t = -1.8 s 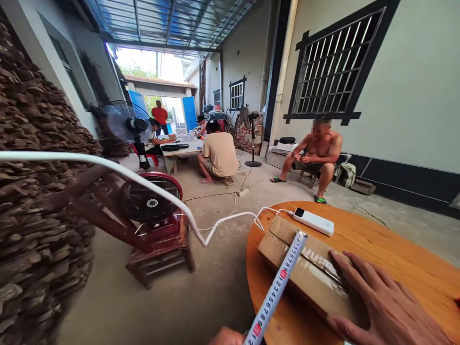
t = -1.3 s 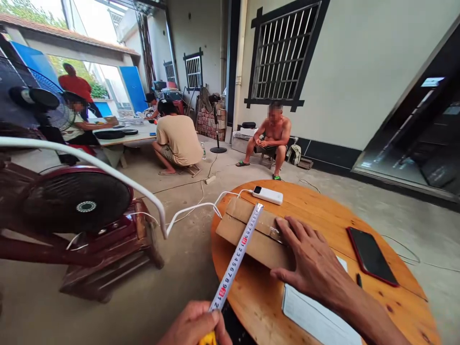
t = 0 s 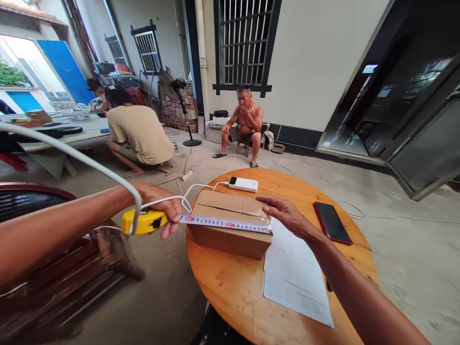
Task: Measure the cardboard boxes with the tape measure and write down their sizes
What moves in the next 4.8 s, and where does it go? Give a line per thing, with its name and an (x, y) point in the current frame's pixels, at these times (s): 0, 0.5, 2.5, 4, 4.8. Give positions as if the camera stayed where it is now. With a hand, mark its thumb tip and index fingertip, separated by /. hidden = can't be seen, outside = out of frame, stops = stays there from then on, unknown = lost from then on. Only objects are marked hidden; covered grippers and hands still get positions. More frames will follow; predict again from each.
yellow tape measure: (145, 222) (155, 211) hidden (282, 257) (283, 258)
brown cardboard box: (231, 222) (233, 223) (240, 185) stops
black pen: (329, 285) (329, 285) (331, 270) (327, 233) (311, 216)
left hand: (178, 222)/(180, 227) (187, 208)/(187, 216) unknown
right hand: (264, 207)/(256, 199) (264, 207)/(257, 199) (340, 273)/(324, 269) (313, 228)/(306, 227) (298, 214)/(293, 213)

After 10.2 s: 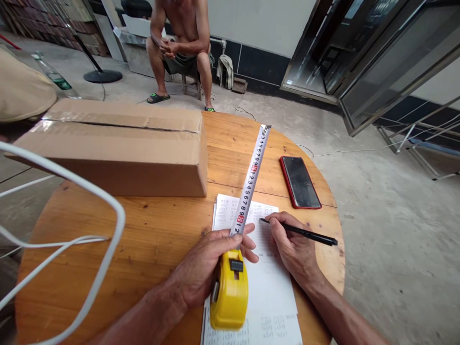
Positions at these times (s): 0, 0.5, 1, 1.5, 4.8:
black pen: (300, 231) (297, 232) (302, 230) (302, 229) outside
right hand: (272, 221)/(266, 222) (271, 222)/(265, 224) (274, 220)/(269, 224) (276, 218)/(270, 222) outside/(300, 344)

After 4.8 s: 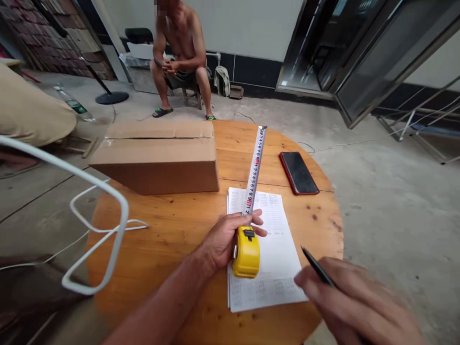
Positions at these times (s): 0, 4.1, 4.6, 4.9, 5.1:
yellow tape measure: (246, 252) (212, 247) (223, 246) stops
black pen: (320, 271) (292, 220) stops
left hand: (254, 215)/(260, 221) (231, 207)/(238, 214) (236, 208)/(245, 217) stops

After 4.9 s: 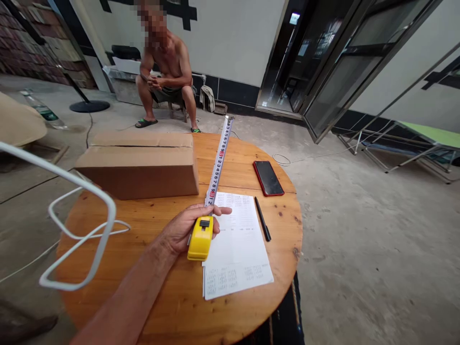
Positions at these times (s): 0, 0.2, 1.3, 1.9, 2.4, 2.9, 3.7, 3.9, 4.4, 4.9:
yellow tape measure: (201, 238) (200, 237) (179, 249) (162, 240) (166, 249) (168, 250) (171, 248) (177, 248) (180, 243) (199, 243)
brown cardboard box: (141, 164) (141, 164) (141, 164) (140, 165) (149, 161) (156, 165) (148, 164) stops
left hand: (215, 207)/(219, 214) (214, 207)/(219, 213) (195, 204)/(206, 217) (171, 208)/(189, 221) (177, 211)/(195, 225) (177, 212)/(197, 226) (187, 208)/(199, 223) (194, 206)/(201, 224) (204, 206)/(211, 219) (215, 211)/(220, 220)

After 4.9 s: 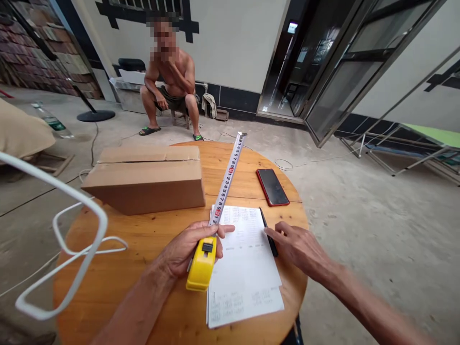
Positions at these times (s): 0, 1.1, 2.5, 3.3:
yellow tape measure: (202, 264) (206, 262) (236, 260) (226, 253)
black pen: (269, 233) (304, 220) (286, 223) (253, 235)
left hand: (219, 227)/(224, 237) (222, 228)/(228, 238) (247, 227)/(253, 238) (234, 212)/(241, 224)
right hand: (282, 238)/(268, 234) (304, 217)/(295, 219) (266, 218)/(265, 223) (255, 224)/(246, 222)

